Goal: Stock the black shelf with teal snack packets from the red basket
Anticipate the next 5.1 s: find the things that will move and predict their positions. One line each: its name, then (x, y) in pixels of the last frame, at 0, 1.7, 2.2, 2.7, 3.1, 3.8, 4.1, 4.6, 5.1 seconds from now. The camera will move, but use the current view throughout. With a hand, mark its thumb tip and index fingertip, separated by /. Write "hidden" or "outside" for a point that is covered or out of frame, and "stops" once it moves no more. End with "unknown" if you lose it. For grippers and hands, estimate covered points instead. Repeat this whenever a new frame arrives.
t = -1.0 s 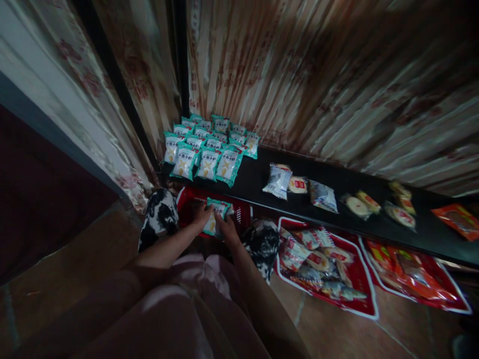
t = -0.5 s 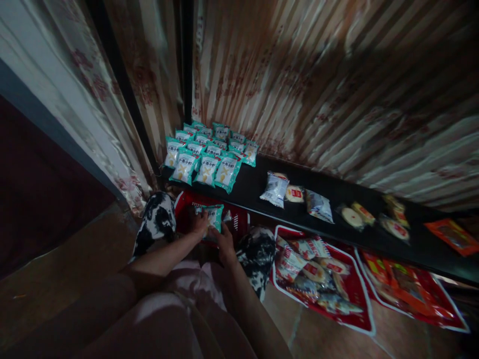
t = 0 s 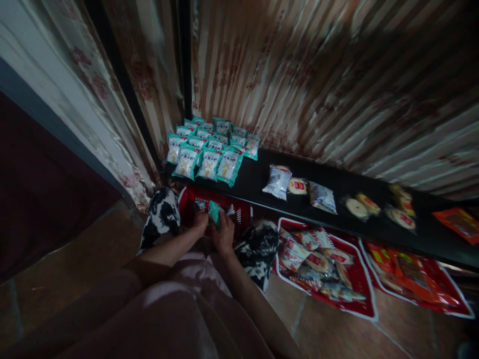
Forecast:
teal snack packet: (214, 212) (210, 216) (215, 215) (225, 213) (222, 214) (222, 208) (218, 203) (221, 196) (224, 191)
left hand: (211, 215)/(211, 213) (207, 200)/(211, 206) unknown
right hand: (215, 224)/(219, 211) (207, 230)/(215, 215) (213, 226)/(218, 212) (224, 227)/(222, 215) (225, 224)/(222, 217) (225, 215)/(220, 210) (221, 212)/(220, 207) (220, 207)/(220, 203) (222, 202)/(223, 199)

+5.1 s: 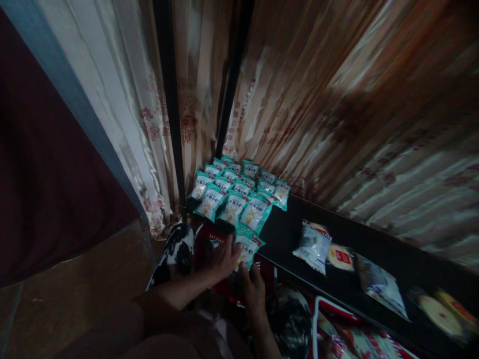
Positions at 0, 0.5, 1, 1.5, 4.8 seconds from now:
teal snack packet: (246, 247) (249, 246) (253, 244) (286, 237) (286, 204)
left hand: (240, 247)/(235, 236) (239, 245)/(236, 234) (243, 243)/(242, 233) (270, 252)/(272, 237) unknown
right hand: (243, 264)/(243, 256) (247, 260)/(246, 252) (253, 256)/(255, 248) (285, 252)/(285, 245) (286, 217)/(294, 209)

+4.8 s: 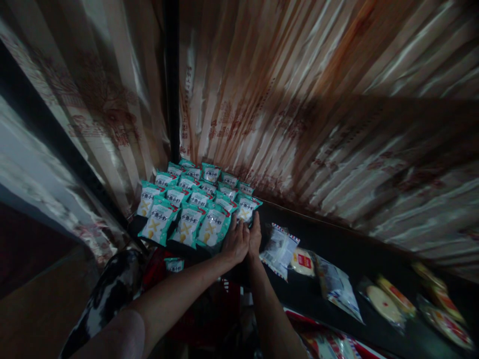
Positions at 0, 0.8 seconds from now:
right hand: (245, 224)/(254, 213) (246, 238)/(251, 227)

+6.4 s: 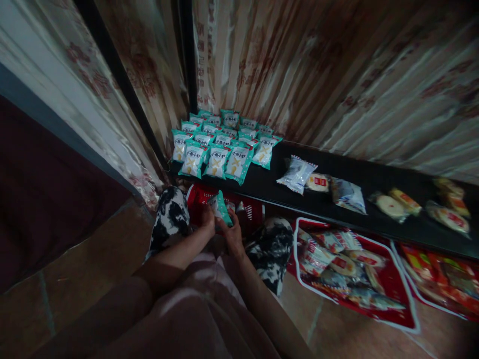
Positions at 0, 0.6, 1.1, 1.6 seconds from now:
left hand: (208, 203)/(215, 209) (210, 206)/(214, 210) (207, 203)/(213, 210) (218, 203)/(218, 206)
right hand: (218, 218)/(225, 210) (219, 223)/(222, 213) (220, 228)/(221, 211) (219, 235)/(217, 215)

